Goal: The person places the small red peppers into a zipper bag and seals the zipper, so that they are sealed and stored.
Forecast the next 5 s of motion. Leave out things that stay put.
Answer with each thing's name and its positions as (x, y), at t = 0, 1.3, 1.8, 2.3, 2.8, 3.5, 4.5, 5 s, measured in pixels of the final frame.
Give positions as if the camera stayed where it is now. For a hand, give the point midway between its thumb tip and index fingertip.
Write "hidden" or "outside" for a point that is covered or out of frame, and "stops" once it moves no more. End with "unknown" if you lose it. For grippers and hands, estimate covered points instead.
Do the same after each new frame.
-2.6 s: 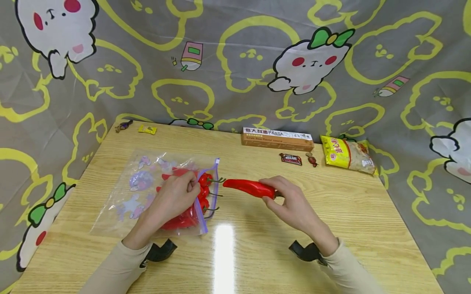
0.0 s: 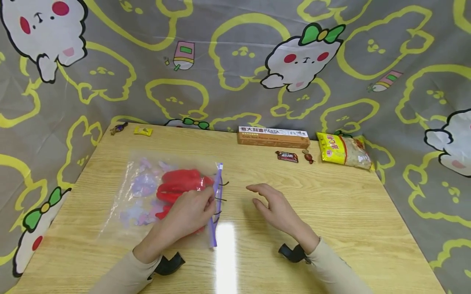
clear zipper bag with purple seal: (166, 200) (221, 205) (232, 204) (237, 199) (228, 194) (230, 189) (226, 195) (227, 195)
left hand: (220, 203) (212, 243) (192, 225) (191, 188) (179, 170) (207, 159) (299, 177) (297, 173)
right hand: (257, 193) (283, 216) (297, 204) (309, 181) (299, 175) (298, 173) (303, 175) (304, 174)

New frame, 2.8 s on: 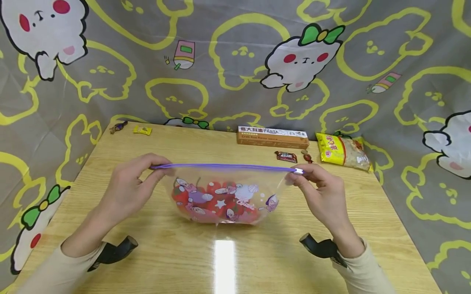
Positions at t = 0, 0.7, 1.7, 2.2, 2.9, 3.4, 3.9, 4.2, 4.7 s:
left hand: (179, 169) (206, 158) (298, 176) (296, 173) (284, 164) (280, 165) (256, 160) (236, 156) (210, 152)
right hand: (298, 175) (297, 172) (302, 175) (303, 174) (298, 168) (295, 169) (299, 168) (303, 168) (305, 167)

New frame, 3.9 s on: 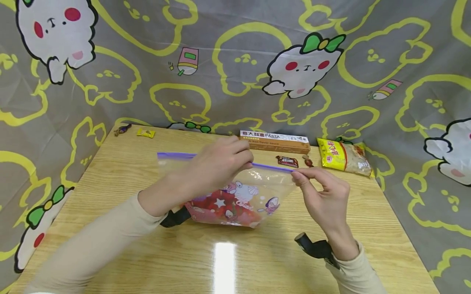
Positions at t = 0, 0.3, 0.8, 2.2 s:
left hand: (258, 165) (238, 161) (212, 157) (194, 162)

